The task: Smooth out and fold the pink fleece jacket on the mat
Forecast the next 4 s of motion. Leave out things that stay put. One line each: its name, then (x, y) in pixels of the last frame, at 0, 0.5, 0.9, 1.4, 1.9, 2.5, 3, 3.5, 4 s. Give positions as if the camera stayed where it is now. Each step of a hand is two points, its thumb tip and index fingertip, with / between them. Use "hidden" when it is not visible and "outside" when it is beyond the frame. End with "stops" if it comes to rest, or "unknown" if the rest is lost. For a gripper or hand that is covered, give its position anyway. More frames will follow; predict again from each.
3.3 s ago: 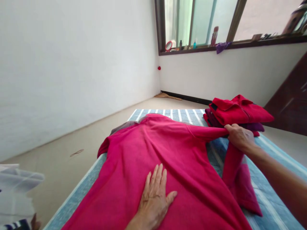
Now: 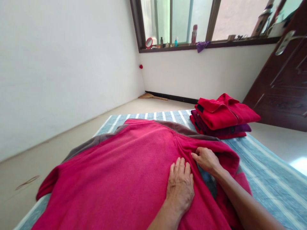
pink fleece jacket with gray shoulders: (136, 172) (136, 174) (136, 173) (137, 174) (136, 178) (137, 186) (138, 192) stops
left hand: (191, 175)/(189, 164) (193, 175)/(191, 163) (192, 176)/(191, 163) (204, 184)/(200, 169) (207, 193)/(204, 182) (206, 198)/(205, 187) (205, 196)/(206, 186) (202, 172)/(204, 173) (202, 169)/(204, 165)
right hand: (192, 152)/(195, 158) (191, 154)/(193, 154) (197, 153)/(196, 153) (197, 153)/(195, 149) (201, 154)/(194, 144) (206, 162)/(199, 155) (231, 177)/(229, 176) outside outside

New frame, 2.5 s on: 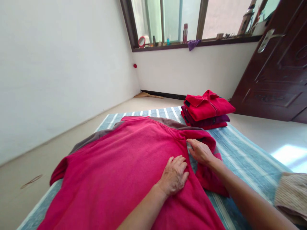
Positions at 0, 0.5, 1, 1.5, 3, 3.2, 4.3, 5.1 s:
pink fleece jacket with gray shoulders: (133, 169) (135, 173) (135, 173) (135, 173) (133, 165) (132, 165) (132, 154) (133, 158)
left hand: (188, 174)/(189, 167) (188, 173)/(190, 166) (187, 156)/(189, 157) (187, 154)/(190, 151) (187, 157)/(184, 146) (184, 155)/(179, 146) unknown
right hand: (191, 148)/(186, 143) (208, 157)/(208, 157) (202, 197)/(207, 203) (212, 209)/(208, 199) (168, 124)/(171, 126) (169, 123)/(171, 125) (156, 139)/(154, 142) (170, 126)/(172, 130)

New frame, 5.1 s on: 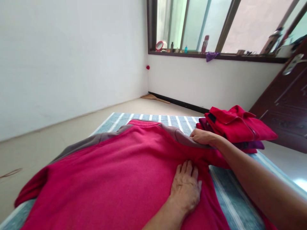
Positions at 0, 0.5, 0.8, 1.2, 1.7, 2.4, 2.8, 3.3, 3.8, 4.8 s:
pink fleece jacket with gray shoulders: (139, 176) (137, 178) (137, 175) (138, 176) (138, 179) (139, 180) (143, 180) (142, 171) (142, 170) (141, 175)
left hand: (202, 181)/(198, 167) (204, 181)/(198, 168) (204, 182)/(198, 168) (190, 170)/(175, 157) (188, 170)/(176, 157) (163, 157)/(166, 155) (149, 137)/(150, 137) unknown
right hand: (190, 141)/(192, 147) (192, 138)/(194, 142) (174, 126)/(179, 131) (172, 128)/(174, 129) (164, 134)/(164, 132) (162, 135)/(160, 136) (163, 136)/(159, 138) (162, 136)/(159, 137) (162, 136)/(159, 137) (143, 147)/(144, 142)

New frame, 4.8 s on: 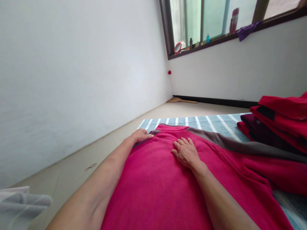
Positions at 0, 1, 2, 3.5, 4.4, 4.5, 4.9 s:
pink fleece jacket with gray shoulders: (174, 179) (173, 183) (175, 182) (173, 179) (171, 182) (171, 182) (171, 186)
left hand: (153, 137)/(148, 139) (135, 144)/(134, 142) (148, 176)/(147, 162) (176, 149)/(171, 143) (157, 135)/(149, 134) (164, 139)/(158, 138) (154, 146)/(156, 146)
right hand: (172, 150)/(173, 144) (174, 152)/(174, 148) (172, 152)/(174, 148) (175, 131)/(179, 129) (177, 186)/(175, 188) (177, 187)/(176, 189) (176, 154)/(177, 155)

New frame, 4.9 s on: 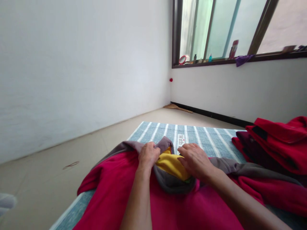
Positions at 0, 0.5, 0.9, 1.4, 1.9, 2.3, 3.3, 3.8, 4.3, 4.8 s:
left hand: (156, 150)/(157, 150) (154, 144)/(155, 147) (154, 142)/(154, 146) (157, 143)/(156, 146) (157, 141)/(158, 145) (156, 147)/(154, 154) (157, 154)/(156, 153) (156, 154)/(156, 146) (157, 152)/(156, 146) (158, 148)/(155, 143)
right hand: (178, 161)/(179, 161) (177, 183)/(176, 185) (178, 169)/(175, 167) (173, 191)/(177, 183) (194, 169)/(191, 174) (178, 167)/(180, 165) (166, 150)/(161, 148) (168, 145)/(164, 145) (163, 163)/(166, 166) (163, 171)/(168, 167)

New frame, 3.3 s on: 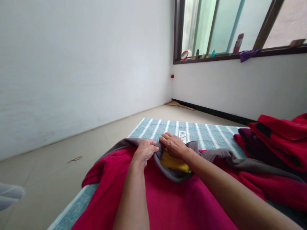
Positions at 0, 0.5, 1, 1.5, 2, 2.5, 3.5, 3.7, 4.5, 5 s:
pink fleece jacket with gray shoulders: (170, 189) (170, 190) (171, 190) (172, 190) (172, 190) (173, 190) (175, 189) stops
left hand: (158, 149)/(158, 148) (157, 150)/(158, 142) (159, 147)/(157, 142) (159, 143)/(157, 139) (155, 137)/(157, 138) (156, 138)/(157, 134) unknown
right hand: (167, 146)/(162, 144) (169, 141)/(166, 140) (164, 158)/(167, 161) (164, 166)/(169, 163) (166, 165)/(171, 162) (166, 165)/(170, 161) (185, 151)/(185, 147) (193, 162)/(185, 154) (186, 160)/(192, 171) (196, 151)/(198, 143)

